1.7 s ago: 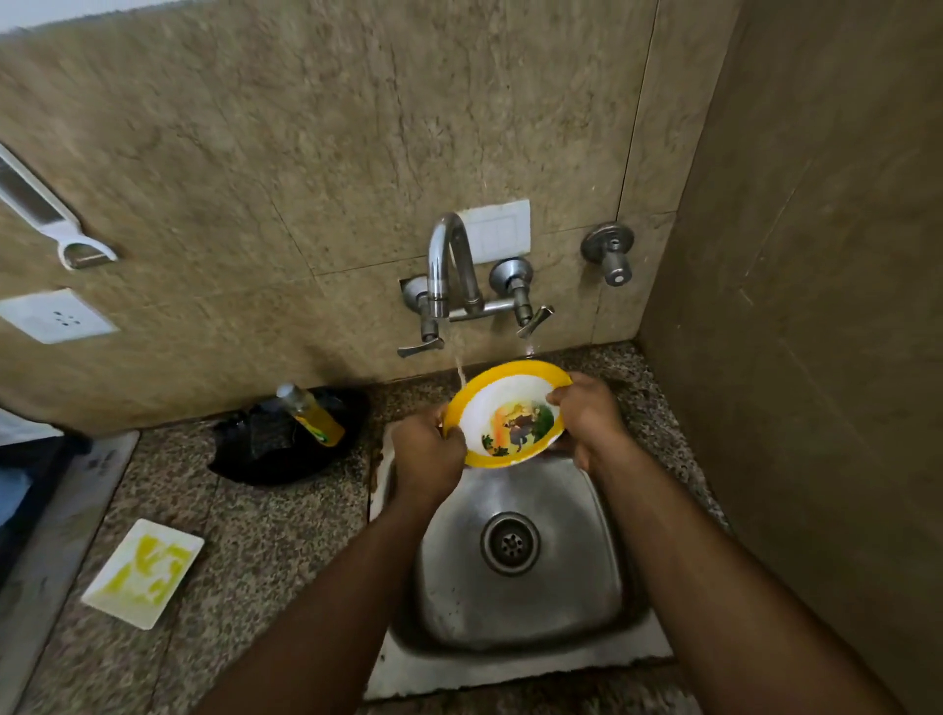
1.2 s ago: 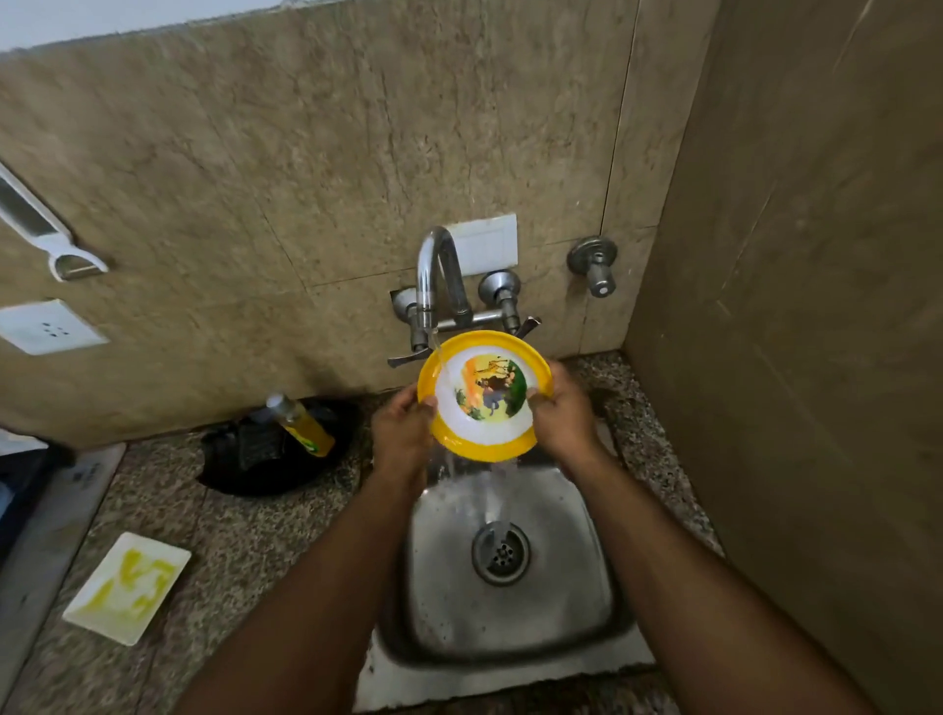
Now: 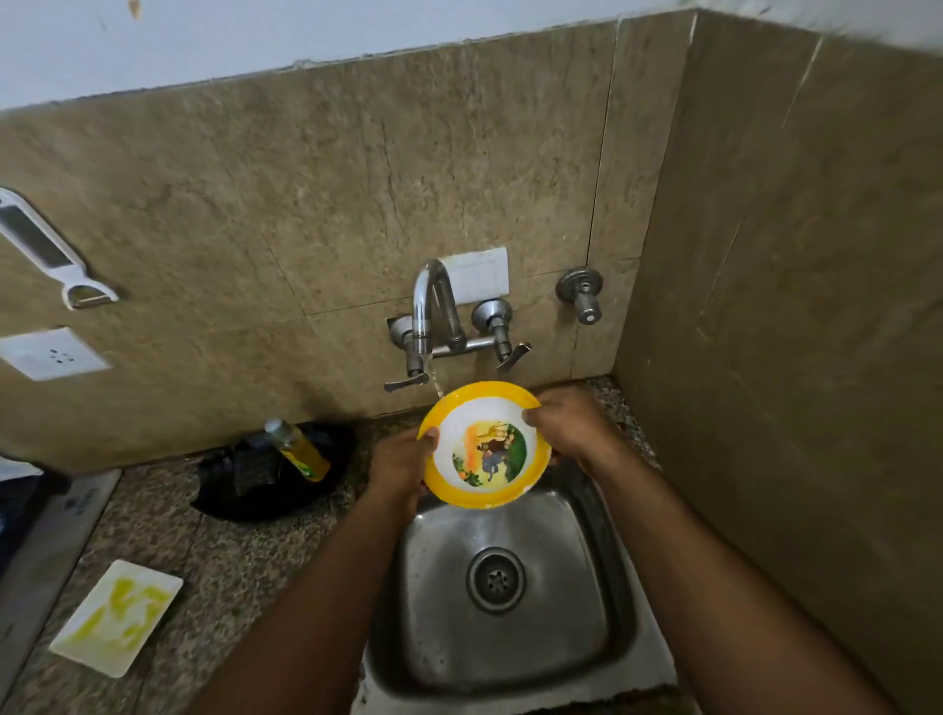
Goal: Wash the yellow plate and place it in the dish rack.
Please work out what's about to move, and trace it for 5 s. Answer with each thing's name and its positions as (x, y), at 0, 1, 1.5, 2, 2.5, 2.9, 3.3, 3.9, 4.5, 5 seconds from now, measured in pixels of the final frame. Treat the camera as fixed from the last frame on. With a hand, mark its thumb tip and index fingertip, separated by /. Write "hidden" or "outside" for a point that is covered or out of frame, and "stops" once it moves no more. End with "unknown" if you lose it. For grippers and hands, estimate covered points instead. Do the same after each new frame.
yellow-rimmed plate with cartoon print: (485, 444) (465, 461) (453, 441) (456, 452) (430, 489) (428, 477) (423, 475) (433, 460) (445, 451) (445, 443)
left hand: (437, 434)/(440, 435) (424, 428)/(430, 418) (426, 423)/(429, 415) (425, 423)/(426, 418) (408, 417)/(434, 419) (411, 412)/(433, 413) (411, 411)/(433, 406) (421, 425)/(447, 421) (420, 402)/(440, 425) (426, 402)/(439, 417)
right hand: (524, 417)/(521, 421) (490, 448)/(472, 415) (467, 400)/(478, 398) (511, 349)/(508, 356) (416, 441)/(414, 415) (424, 427)/(427, 408) (419, 423)/(422, 395) (423, 403)/(426, 385) (449, 384)/(444, 405) (441, 383)/(431, 383)

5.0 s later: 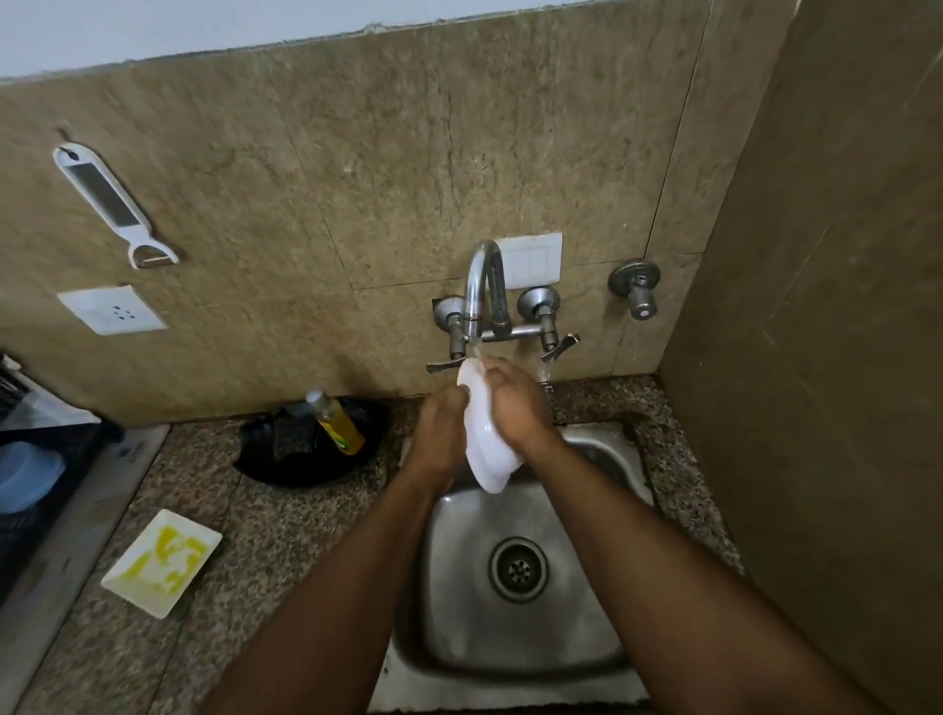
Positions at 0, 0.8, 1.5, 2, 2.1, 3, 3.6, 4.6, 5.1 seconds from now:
yellow-rimmed plate with cartoon print: (485, 429) (493, 436) (483, 431) (507, 393) (511, 394) (493, 431) (498, 434) (494, 445) (489, 403)
left hand: (470, 386)/(482, 402) (469, 382)/(490, 390) (439, 406)/(454, 424) (499, 384)/(477, 392) (514, 395)/(469, 379) (460, 373)/(483, 415) (462, 446)/(467, 428) (452, 459)/(455, 406) (440, 415)/(438, 364)
right hand: (484, 368)/(474, 367) (506, 369)/(496, 383) (510, 396)/(509, 388) (542, 384)/(538, 373) (551, 397)/(543, 383) (492, 407)/(480, 385) (555, 385)/(553, 363) (550, 428)/(535, 424) (557, 384)/(536, 357)

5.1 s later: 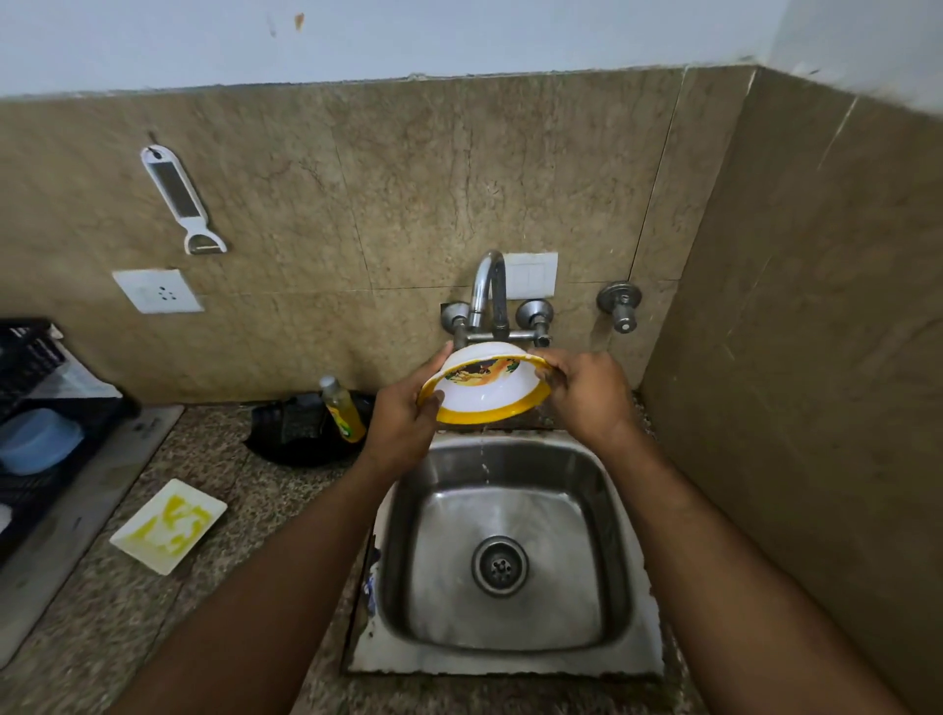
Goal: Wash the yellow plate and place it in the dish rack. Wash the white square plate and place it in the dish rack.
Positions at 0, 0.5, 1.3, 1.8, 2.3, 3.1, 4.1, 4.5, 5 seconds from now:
yellow-rimmed plate with cartoon print: (486, 383) (475, 371) (344, 429) (142, 411) outside outside outside outside hidden
white square plate: (168, 525) (168, 525) (168, 525) (168, 525) (168, 525) (168, 525) (201, 538) (348, 498) (470, 434)
left hand: (443, 390)/(446, 347) (425, 383)/(429, 335) (312, 458)/(312, 411) (92, 439)/(82, 407) outside outside (153, 545)/(142, 538) (301, 473)/(313, 500) (427, 413)/(442, 440)
right hand: (544, 371)/(529, 347) (533, 358)/(518, 333) (383, 417)/(371, 421) (190, 406)/(177, 412) outside outside (228, 515)/(230, 514) (383, 465)/(370, 466) (538, 330)/(548, 351)

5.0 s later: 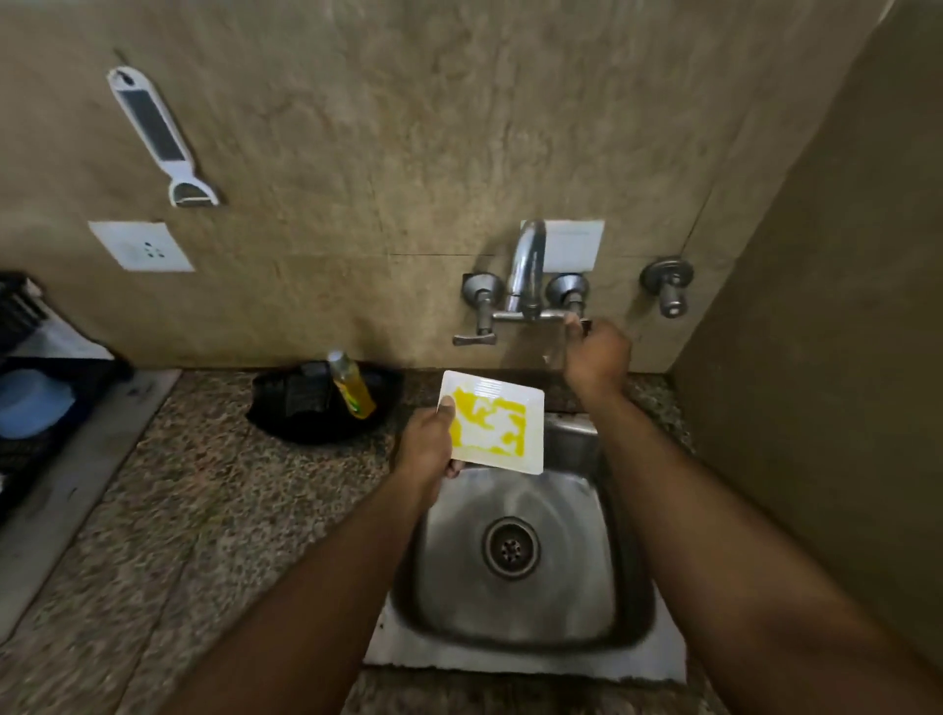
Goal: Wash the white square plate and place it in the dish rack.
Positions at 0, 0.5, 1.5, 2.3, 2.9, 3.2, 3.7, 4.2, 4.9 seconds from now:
white square plate: (492, 422) (493, 411) (468, 407) (466, 409) (510, 415) (535, 415) (525, 417) (516, 418) (514, 408)
left hand: (447, 400)/(462, 428) (458, 389)/(472, 408) (434, 396)/(441, 410) (433, 410)/(433, 416) (545, 439)/(534, 392) (556, 435)/(540, 394) (551, 446)/(543, 402) (542, 429)/(519, 388) (533, 406)/(532, 363)
right hand: (576, 312)/(585, 336) (531, 382)/(532, 386) (503, 403)/(495, 402) (505, 421)/(497, 427) (555, 406)/(535, 413) (578, 405)/(553, 423) (568, 406)/(551, 420) (557, 406)/(538, 423) (541, 394)/(528, 404)

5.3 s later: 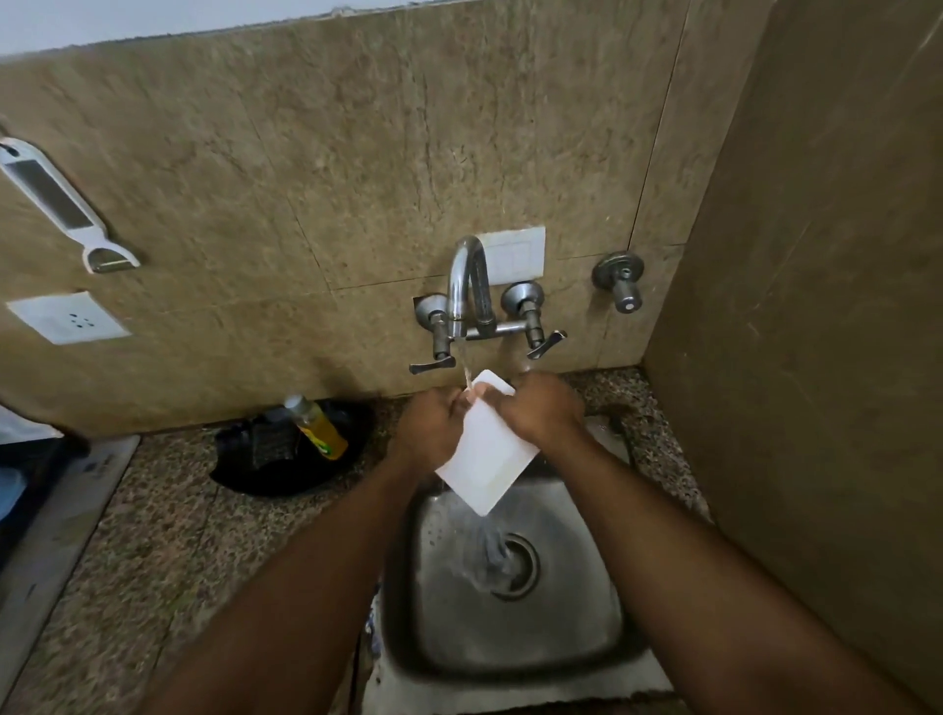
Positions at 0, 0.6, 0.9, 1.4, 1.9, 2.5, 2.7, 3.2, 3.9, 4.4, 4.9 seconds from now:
white square plate: (485, 444) (483, 445) (462, 433) (454, 430) (461, 422) (455, 436) (456, 436) (473, 436) (517, 439) (494, 446) (477, 437)
left hand: (470, 392)/(464, 417) (458, 401)/(452, 404) (429, 429)/(420, 418) (453, 458)/(442, 435) (464, 445)/(463, 436) (468, 460)/(462, 445) (464, 461)/(464, 440) (458, 434)/(473, 437) (499, 439)/(471, 416) (466, 390)/(478, 413) (464, 410)/(484, 424)
right hand: (478, 384)/(511, 398) (478, 369)/(502, 391) (487, 446)/(496, 423) (471, 468)/(491, 446) (492, 452)/(532, 426) (499, 442)/(527, 404) (471, 468)/(486, 424) (475, 463)/(497, 423) (543, 432)/(558, 389) (518, 431)/(521, 391) (479, 467)/(468, 421)

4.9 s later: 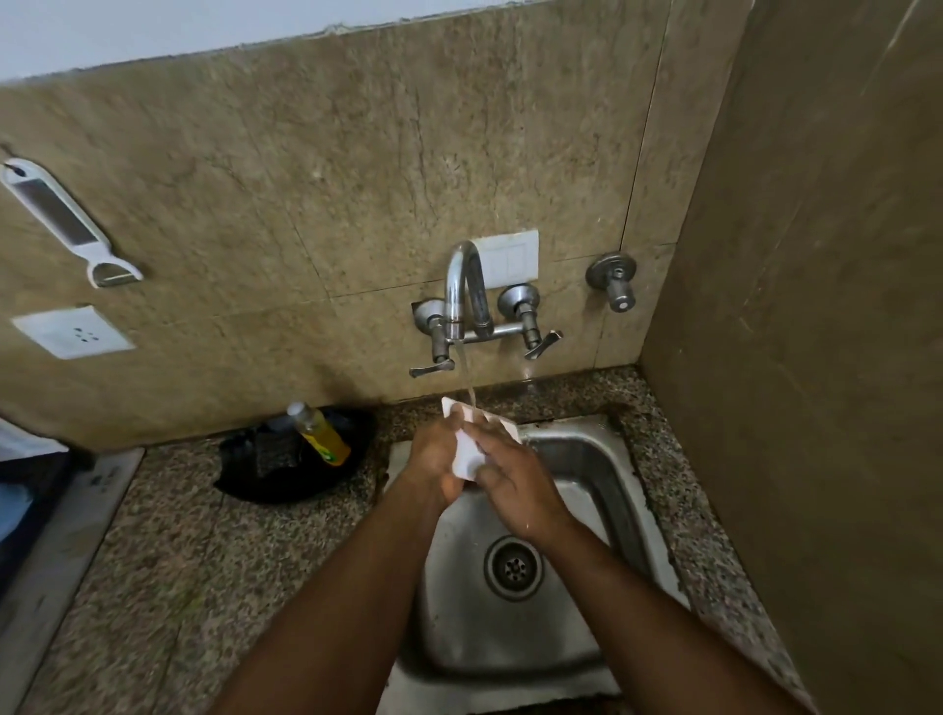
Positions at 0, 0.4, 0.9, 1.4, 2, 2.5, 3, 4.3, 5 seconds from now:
white square plate: (477, 438) (470, 435) (479, 423) (479, 443) (449, 429) (484, 398) (494, 423) (488, 441) (485, 386)
left hand: (464, 412)/(484, 424) (452, 404)/(486, 413) (459, 391)/(483, 396) (441, 416)/(455, 426) (403, 419)/(417, 436) (471, 405)/(431, 391) (459, 402)/(478, 430) (456, 424)/(464, 415) (450, 407)/(445, 386)
right hand: (480, 467)/(468, 422) (461, 433)/(455, 397) (460, 423)/(454, 383) (498, 397)/(507, 394) (476, 416)/(472, 397) (515, 400)/(515, 391) (523, 424)/(519, 396) (529, 415)/(518, 385) (532, 364)/(531, 354)

